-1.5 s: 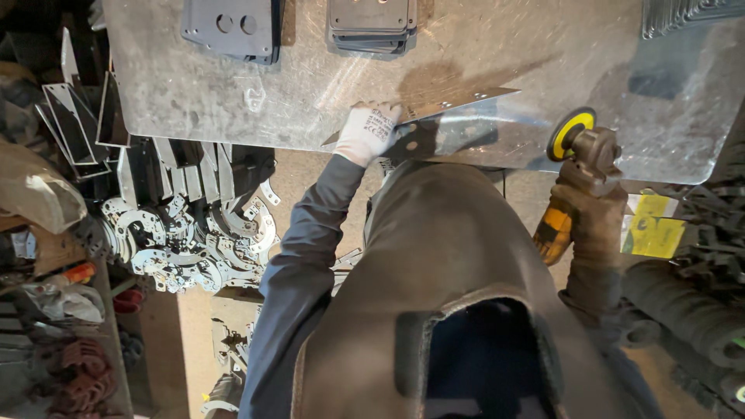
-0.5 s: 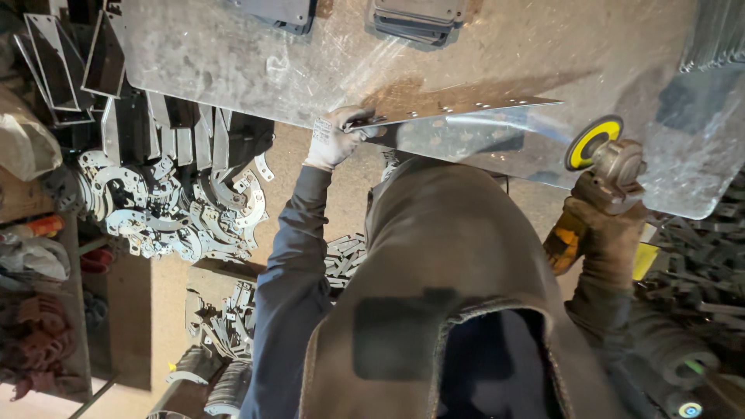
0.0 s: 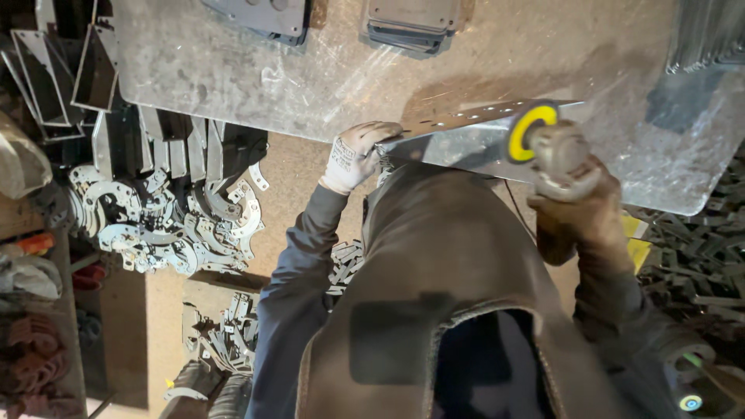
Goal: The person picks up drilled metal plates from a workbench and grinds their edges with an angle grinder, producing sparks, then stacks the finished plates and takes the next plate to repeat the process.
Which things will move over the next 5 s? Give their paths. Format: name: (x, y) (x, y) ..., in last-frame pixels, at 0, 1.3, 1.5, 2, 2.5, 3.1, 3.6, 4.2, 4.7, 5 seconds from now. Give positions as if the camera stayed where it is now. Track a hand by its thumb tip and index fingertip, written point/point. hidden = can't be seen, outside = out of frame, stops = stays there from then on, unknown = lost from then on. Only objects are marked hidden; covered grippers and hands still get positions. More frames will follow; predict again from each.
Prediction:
yellow angle grinder: (563, 184) (608, 163) (594, 163) (613, 205) (627, 235) (613, 236) (596, 218) (587, 213) (590, 211) (599, 222)
drilled rectangular metal plate: (471, 119) (482, 116) (475, 119) (475, 117) (459, 122) (463, 132) stops
left hand: (380, 150)/(397, 129) (373, 155)/(397, 133) (368, 144)/(389, 129) (427, 138)/(416, 126) (542, 130)/(529, 107) (536, 127)/(536, 120) (517, 144)/(530, 127) (514, 146)/(529, 128) (518, 144)/(531, 128) (528, 143)/(528, 134)
right hand: (531, 199)/(546, 162) (589, 169)/(583, 168) (577, 168)/(580, 159) (588, 207)/(602, 189) (599, 241)/(633, 203) (582, 242)/(604, 213) (575, 225)/(586, 199) (566, 226)/(574, 199) (572, 221)/(577, 193) (578, 231)/(588, 206)

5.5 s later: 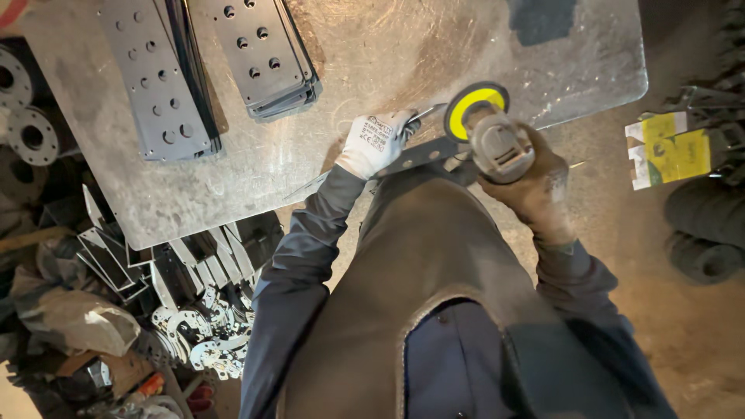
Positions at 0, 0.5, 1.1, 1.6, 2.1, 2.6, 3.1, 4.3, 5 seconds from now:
yellow angle grinder: (503, 157) (490, 153) (500, 163) (495, 163) (502, 174) (512, 165) (514, 135) (429, 129) (462, 144)
drilled rectangular metal plate: (390, 130) (384, 146) (393, 139) (396, 151) (401, 146) (360, 112) (365, 101) (325, 141) (304, 173)
left hand: (405, 128)/(411, 117) (410, 139)/(406, 135) (393, 150)/(393, 144) (410, 157)/(412, 146) (394, 157)/(399, 148) (327, 122)/(328, 101) (366, 103)/(346, 100) (296, 161)/(286, 161) (276, 221)/(279, 213)
right hand: (479, 176)/(512, 123) (471, 176)/(476, 138) (487, 177)/(481, 148) (482, 189)/(476, 155) (489, 183)/(482, 161) (498, 175)/(499, 143) (485, 166)/(512, 105) (420, 138)/(414, 122) (454, 162)/(451, 142)

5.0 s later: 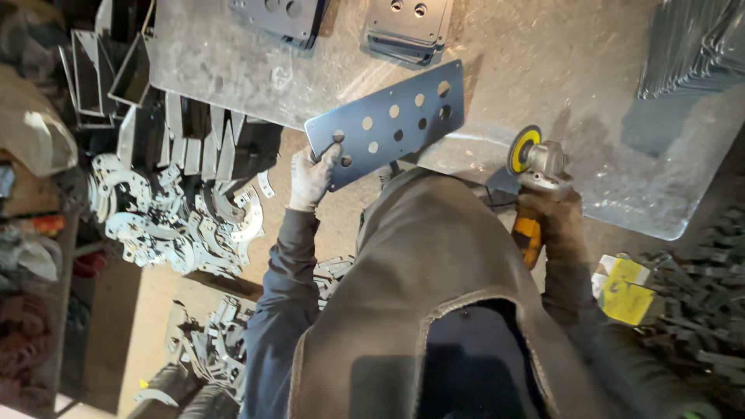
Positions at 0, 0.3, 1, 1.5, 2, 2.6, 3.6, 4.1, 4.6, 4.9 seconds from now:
yellow angle grinder: (539, 189) (547, 194) (569, 211) (593, 227) (597, 238) (597, 238) (605, 241) (615, 247) (645, 266) (690, 264)
drilled rectangular metal plate: (390, 123) (405, 141) (431, 156) (487, 149) (479, 163) (466, 149) (528, 149) (515, 163) (610, 159) (663, 151)
left hand: (337, 148)/(341, 143) (358, 177)/(362, 180) (400, 202)/(400, 202) (428, 202)/(439, 178) (443, 197)/(451, 175) (406, 184)/(417, 171) (467, 202)/(481, 175) (494, 203)/(505, 179) (600, 171)/(609, 164) (630, 167)/(647, 156)
right hand: (523, 198)/(529, 180) (535, 204)/(544, 185) (563, 224)/(558, 212) (581, 240)/(581, 224) (583, 249)/(588, 227) (584, 252)/(584, 235) (590, 252)/(589, 238) (599, 256)/(601, 241) (620, 272)/(642, 246) (652, 267)/(687, 251)

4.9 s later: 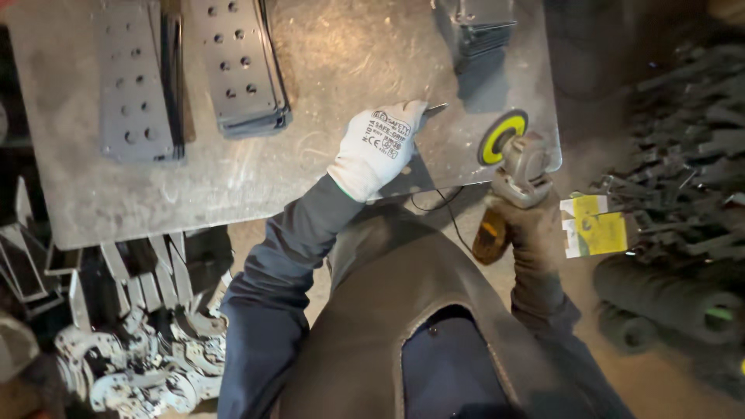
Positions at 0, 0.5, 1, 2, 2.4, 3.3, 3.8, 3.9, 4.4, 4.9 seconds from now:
yellow angle grinder: (516, 186) (501, 155) (490, 163) (506, 192) (468, 169) (422, 139) (381, 124) (369, 122) (362, 118) (359, 105)
drilled rectangular metal plate: (425, 114) (433, 110) (410, 124) (354, 125) (313, 132) (223, 38) (232, 37) (233, 35) (229, 26) (228, 35)
left hand: (411, 137)/(417, 123) (421, 134)/(430, 110) (409, 133)/(412, 122) (329, 146)/(325, 133) (251, 148)/(256, 143) (258, 118)/(232, 66) (206, 45)/(149, 17) (204, 39)/(147, 9) (238, 83)/(210, 41) (259, 111)/(237, 67)
right hand: (491, 203)/(510, 178) (464, 167)/(500, 124) (471, 170)/(484, 147) (487, 198)/(498, 178) (453, 178)/(457, 162) (403, 152)/(410, 152) (369, 136)/(368, 133) (360, 135)/(359, 130) (351, 130)/(353, 122) (344, 111)/(354, 93)

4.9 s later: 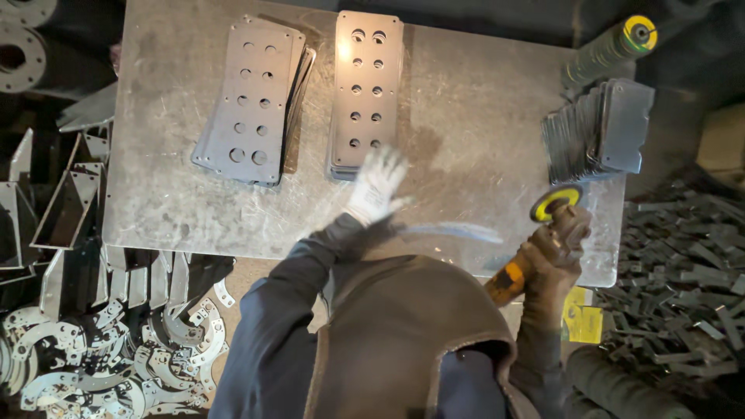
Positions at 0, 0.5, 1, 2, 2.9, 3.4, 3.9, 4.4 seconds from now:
yellow angle grinder: (547, 248) (528, 231) (540, 252) (563, 268) (549, 269) (552, 275) (544, 274) (551, 270)
left hand: (415, 200)/(408, 155) (522, 296)/(520, 274) (547, 314)/(549, 289) (578, 329)/(575, 305) (566, 329)/(561, 301) (567, 332)/(562, 302) (562, 329)/(556, 303) (563, 328)/(550, 282)
right hand: (527, 245)/(542, 234) (510, 242)/(529, 218) (643, 315)/(679, 302) outside outside outside outside (576, 300)/(581, 272)

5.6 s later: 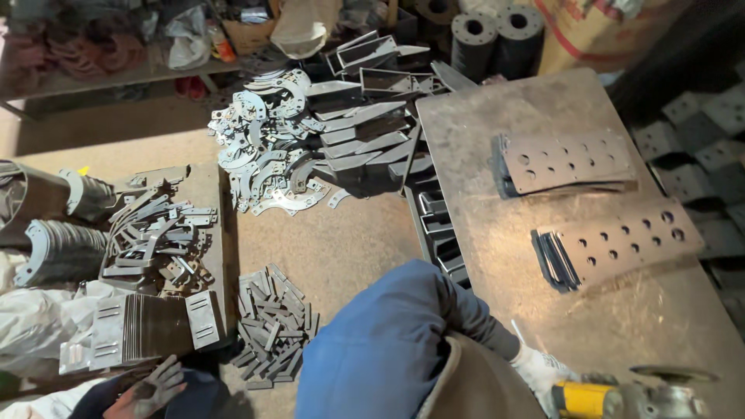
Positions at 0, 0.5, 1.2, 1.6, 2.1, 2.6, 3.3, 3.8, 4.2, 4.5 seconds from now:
yellow angle grinder: (623, 400) (582, 334) (612, 358) (612, 365) (590, 397) (566, 411) outside outside outside outside
drilled rectangular metal plate: (567, 161) (567, 161) (567, 161) (567, 161) (550, 148) (545, 141) (515, 210) (516, 329) (527, 347) (542, 351)
left hand: outside/(597, 398) (559, 357)/(583, 332) (546, 371)/(571, 360) (534, 340)/(557, 334) (520, 181)/(560, 153) (540, 141)/(566, 131) (500, 152)/(491, 159) (516, 261)/(518, 270) (525, 285)/(523, 293) (544, 289)/(542, 294)
right hand: (595, 380)/(618, 373) (586, 292)/(606, 284) (597, 353)/(610, 341) (601, 355)/(617, 347) (591, 387)/(615, 397) (563, 399)/(578, 405) outside outside outside outside

